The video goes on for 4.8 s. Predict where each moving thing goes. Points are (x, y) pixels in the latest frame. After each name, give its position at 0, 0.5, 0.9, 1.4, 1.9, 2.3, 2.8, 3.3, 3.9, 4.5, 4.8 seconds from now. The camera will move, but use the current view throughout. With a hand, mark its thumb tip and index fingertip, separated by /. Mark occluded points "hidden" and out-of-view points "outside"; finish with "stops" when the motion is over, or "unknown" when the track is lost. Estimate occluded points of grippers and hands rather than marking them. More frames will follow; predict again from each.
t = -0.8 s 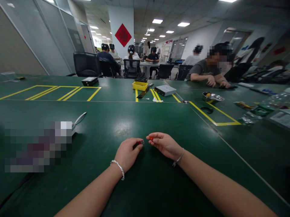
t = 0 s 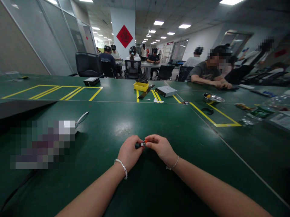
small red cap: (146, 141) (141, 140) (167, 140) (198, 139) (227, 139) stops
small dark USB drive with metal tip: (140, 145) (137, 142) (148, 141) (219, 134) (224, 138) (224, 138) hidden hidden hidden hidden (203, 130)
left hand: (142, 146)/(141, 146) (140, 143)/(138, 145) (146, 149)/(143, 143) (139, 145)/(138, 140) (139, 145)/(139, 139) (143, 149)/(143, 138) stops
right hand: (146, 145)/(145, 140) (144, 149)/(139, 138) (150, 139)/(147, 137) (222, 135)/(219, 134) (200, 123)/(197, 118) (150, 148)/(145, 138) (213, 133)/(213, 128) (213, 131)/(213, 133) (207, 127)/(208, 131) (207, 126)/(205, 127) (203, 126)/(203, 128)

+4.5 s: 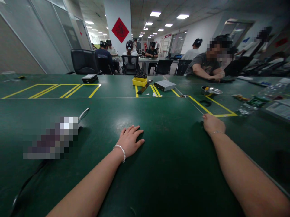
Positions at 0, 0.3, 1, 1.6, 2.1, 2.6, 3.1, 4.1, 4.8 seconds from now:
small red cap: (223, 126) (223, 126) (223, 126) (223, 126) (204, 128) (179, 130) (147, 134) hidden (144, 130)
small dark USB drive with metal tip: hidden (201, 120) hidden hidden (140, 130) (138, 133) (139, 134) (143, 135) (141, 133)
right hand: (204, 116)/(203, 118) (201, 117)/(201, 120) (200, 117)/(198, 115) (148, 140)/(143, 137) (203, 121)/(205, 119) (190, 122)/(192, 121) (147, 135)/(151, 134) (146, 134)/(147, 131) (146, 133)/(141, 134)

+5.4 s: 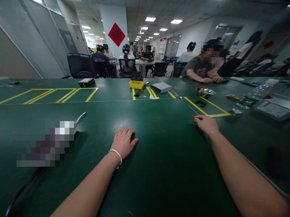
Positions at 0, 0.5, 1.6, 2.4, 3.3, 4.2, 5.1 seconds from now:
small red cap: hidden hidden hidden (203, 125) hidden (147, 132) (143, 136)
small dark USB drive with metal tip: (196, 121) hidden hidden hidden hidden (138, 134) (140, 137)
left hand: (136, 139)/(135, 133) (136, 138)/(134, 133) (138, 141)/(139, 134) (140, 139)/(140, 133) (136, 133)/(138, 133) (140, 136)/(140, 133) (141, 140)/(141, 138)

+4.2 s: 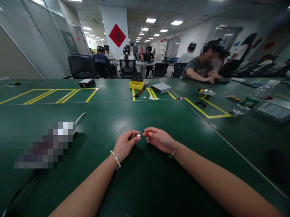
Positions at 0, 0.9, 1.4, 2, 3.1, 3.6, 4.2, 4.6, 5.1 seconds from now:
small red cap: (147, 133) (143, 137) (142, 138) (141, 138) hidden (213, 128) stops
small dark USB drive with metal tip: (138, 136) (139, 138) (138, 140) (138, 140) hidden (212, 127) hidden hidden hidden
left hand: (139, 138)/(140, 134) (140, 141)/(141, 139) (140, 142)/(140, 141) (140, 141)/(140, 141) (137, 142)/(138, 135) (139, 143)/(139, 133) stops
right hand: (148, 134)/(147, 132) (143, 142)/(140, 130) (144, 147)/(139, 130) (142, 148)/(138, 132) (207, 125)/(208, 123) (145, 142)/(141, 132) unknown

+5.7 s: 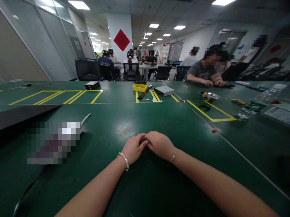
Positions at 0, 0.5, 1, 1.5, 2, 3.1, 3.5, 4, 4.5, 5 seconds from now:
small red cap: (214, 131) hidden hidden hidden (151, 134) (146, 133) hidden hidden hidden (215, 129)
small dark USB drive with metal tip: hidden hidden (142, 137) (144, 137) (143, 136) (142, 135) (179, 119) (211, 129) stops
left hand: (146, 142)/(147, 137) (143, 135)/(145, 140) (143, 138)/(145, 134) (143, 141)/(145, 136) (143, 139)/(143, 137) (143, 139)/(142, 138) (140, 140)/(139, 135) (138, 140)/(138, 136) (139, 140)/(139, 135) (144, 147)/(145, 134)
right hand: (148, 142)/(147, 140) (202, 124)/(207, 123) (190, 126)/(189, 126) (148, 136)/(147, 135) (150, 136)/(147, 134) (146, 138)/(143, 135) (180, 120)/(178, 119) (215, 127)/(214, 129) (201, 118)/(199, 117) (159, 134)/(155, 127)

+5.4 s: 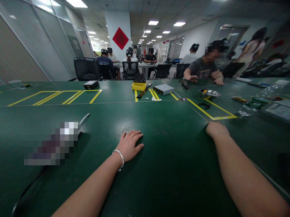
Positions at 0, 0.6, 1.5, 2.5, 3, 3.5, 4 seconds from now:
small red cap: (215, 127) (215, 127) (215, 127) hidden hidden (151, 131) (146, 132)
left hand: (142, 145)/(144, 135) (142, 145)/(143, 136) (141, 137)/(143, 135) (141, 138)/(143, 133) (142, 139)/(142, 137) stops
right hand: (209, 127)/(208, 126) (210, 124)/(208, 121) (160, 128)/(161, 124) (214, 127)/(215, 128) (159, 129)/(158, 127) (152, 128)/(151, 132) (147, 133)/(147, 132)

